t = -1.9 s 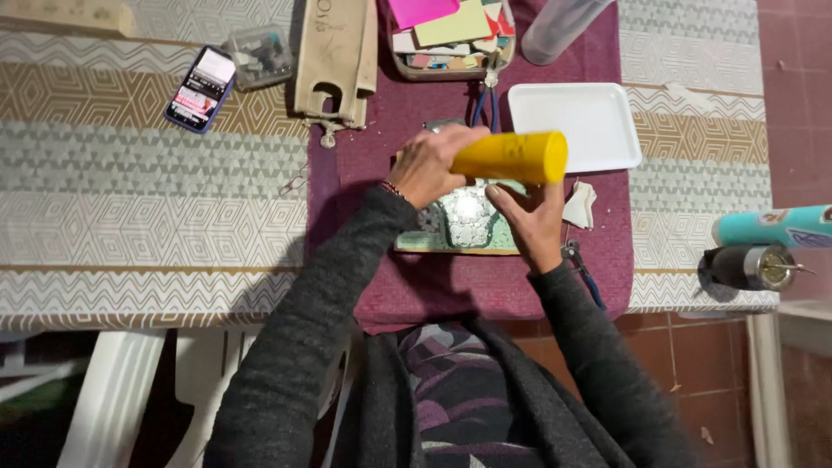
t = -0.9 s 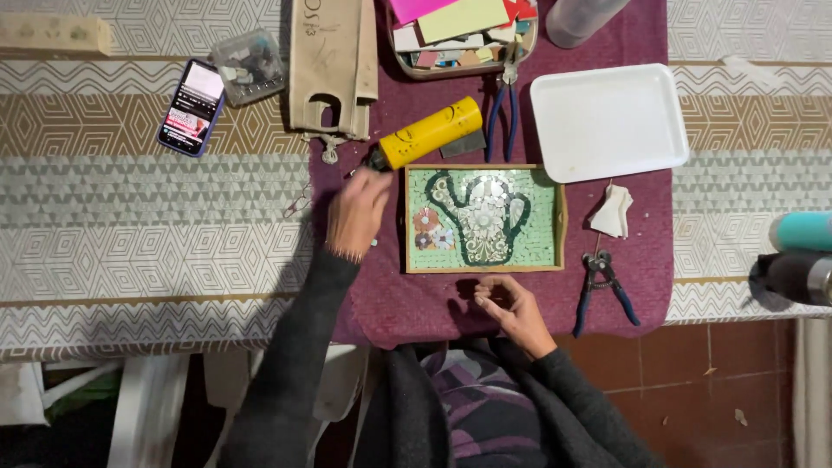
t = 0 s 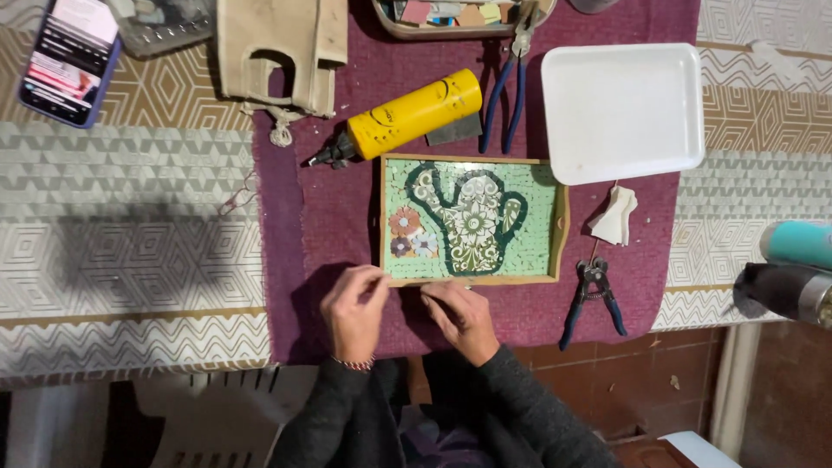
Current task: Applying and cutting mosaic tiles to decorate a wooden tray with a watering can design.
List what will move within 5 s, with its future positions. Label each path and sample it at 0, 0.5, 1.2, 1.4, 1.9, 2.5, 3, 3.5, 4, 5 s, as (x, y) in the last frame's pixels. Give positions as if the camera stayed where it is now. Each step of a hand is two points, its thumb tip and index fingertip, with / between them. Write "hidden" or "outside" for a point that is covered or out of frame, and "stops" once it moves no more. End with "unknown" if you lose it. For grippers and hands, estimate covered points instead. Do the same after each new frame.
small pale green mosaic tile: (389, 278) (420, 273) (433, 261) (428, 232) (418, 227) (418, 228) (418, 229) (421, 230) (421, 230) hidden
left hand: (387, 278)/(384, 278) (420, 287)/(417, 270) (401, 286)/(392, 266) (342, 252)/(319, 236) (340, 241)/(315, 218) stops
right hand: (427, 297)/(421, 289) (426, 292)/(425, 278) (440, 270)/(438, 262) (441, 236)/(435, 235) (434, 231)/(422, 230) (431, 230)/(422, 229) (430, 230)/(420, 228) (435, 251)/(425, 245) (435, 248)/(422, 239) (424, 233)/(423, 230)

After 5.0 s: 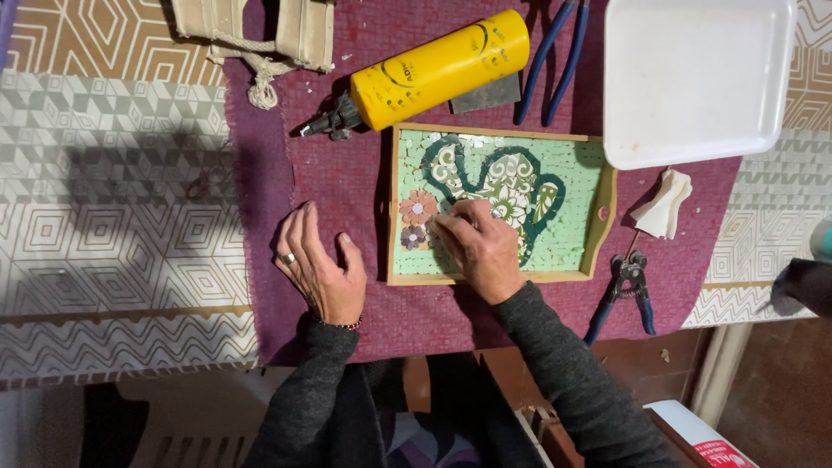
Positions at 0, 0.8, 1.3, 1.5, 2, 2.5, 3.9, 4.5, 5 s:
left hand: (342, 233)/(315, 205) (343, 233)/(315, 204) (343, 233)/(316, 204) (343, 232)/(316, 203) (344, 233)/(317, 204) (393, 259)/(395, 242) (421, 257)/(423, 220) stops
right hand: (441, 222)/(440, 218) (447, 228)/(440, 220) (438, 223)/(442, 221) (437, 220)/(441, 223) (441, 228)/(432, 215) (447, 224)/(437, 214) (454, 240)/(439, 220) (445, 243)/(438, 228) (448, 246)/(440, 232)

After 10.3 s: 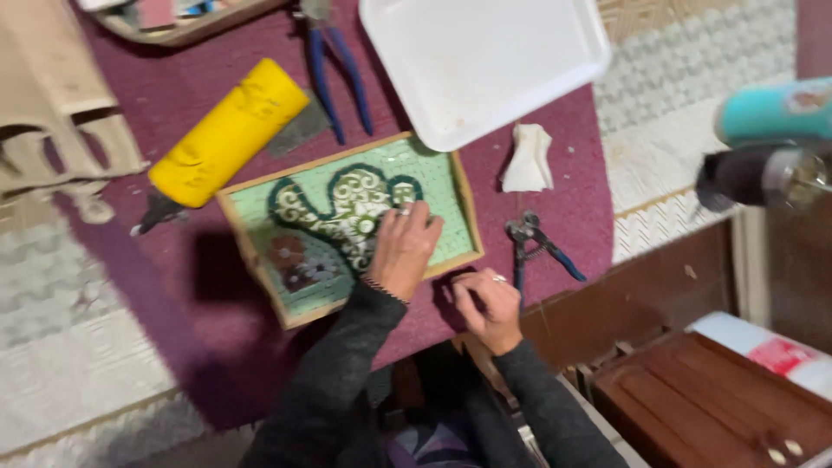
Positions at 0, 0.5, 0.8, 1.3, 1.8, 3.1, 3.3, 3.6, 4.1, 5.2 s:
small pale green mosaic tile: hidden (417, 254) (326, 289) (296, 296) (305, 262) (304, 260) (290, 270) (291, 264) (301, 264) (306, 264)
left hand: (436, 228)/(438, 222) (411, 243)/(418, 234) (327, 287)/(319, 276) (301, 294)/(294, 286) (278, 292)/(261, 277) (272, 280)/(253, 266) (286, 283)/(265, 272) (279, 283)/(258, 276) (282, 282)/(254, 269) (282, 281)/(253, 269)
right hand: (456, 286)/(454, 289) (427, 266)/(427, 257) (352, 289)/(344, 262) (322, 292)/(315, 288) (321, 261)/(317, 257) (318, 258)/(314, 253) (305, 272)/(303, 267) (307, 270)/(305, 266) (313, 267)/(312, 263) (320, 262)/(318, 259)

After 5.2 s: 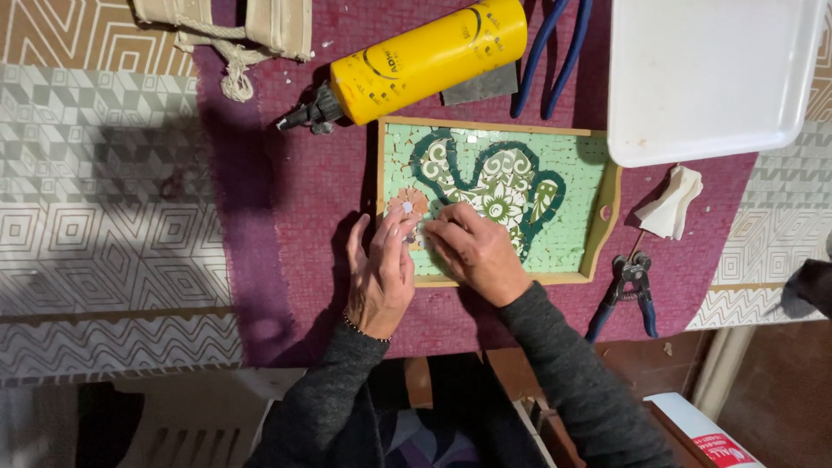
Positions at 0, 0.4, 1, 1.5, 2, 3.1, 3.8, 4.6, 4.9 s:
small pale green mosaic tile: (424, 229) (421, 225) (426, 220) (430, 217) hidden (628, 225) (645, 219) hidden hidden
tiny pale green tile shard: hidden hidden hidden hidden hidden hidden (628, 244) (425, 275) (435, 227)
left hand: (398, 239)/(398, 220) (400, 239)/(399, 225) (399, 241)/(400, 226) (398, 240)/(400, 225) (401, 241)/(402, 223) (462, 250)/(487, 228) (531, 224)/(576, 191) (425, 279)/(395, 251) (394, 262)/(365, 235)
right hand: (432, 230)/(430, 227) (435, 232)/(428, 225) (434, 227)/(425, 224) (439, 224)/(432, 217) (433, 229)/(420, 217) (624, 231)/(630, 231) (607, 252)/(613, 241) (440, 271)/(437, 267) (449, 225)/(444, 218)

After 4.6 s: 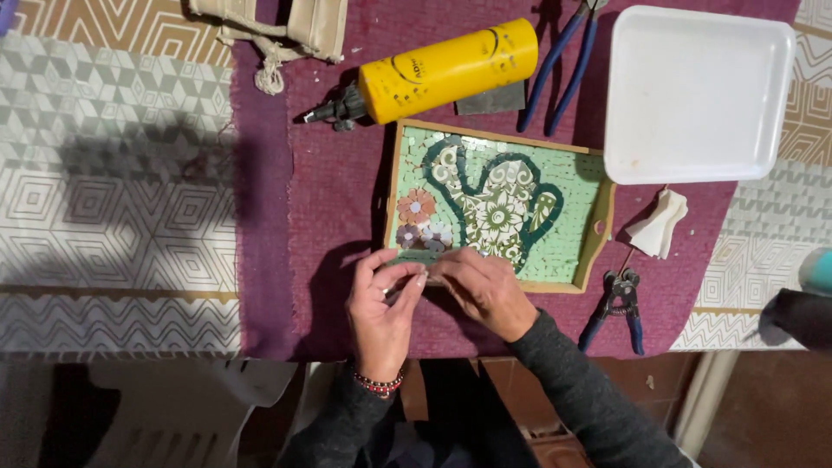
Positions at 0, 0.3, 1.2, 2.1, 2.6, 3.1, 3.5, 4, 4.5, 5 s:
tiny pale green tile shard: (426, 272) (438, 227) hidden (429, 219) (428, 221) (427, 219) (427, 218) (427, 220) hidden hidden
left hand: (424, 278)/(397, 249) (396, 259)/(371, 228) (418, 247)/(415, 223) (416, 246)/(413, 224) (412, 241)/(400, 221) (413, 241)/(409, 220) (415, 240)/(406, 220) (410, 239)/(403, 220) (418, 227)/(417, 206) (421, 222)/(419, 200)
right hand: (440, 272)/(437, 268) (451, 228)/(446, 222) (441, 216)/(432, 216) (444, 218)/(441, 217) (432, 226)/(431, 223) (432, 225)/(432, 220) (429, 224)/(431, 219) (450, 227)/(448, 223) (443, 223)/(440, 219) (442, 219)/(431, 215)

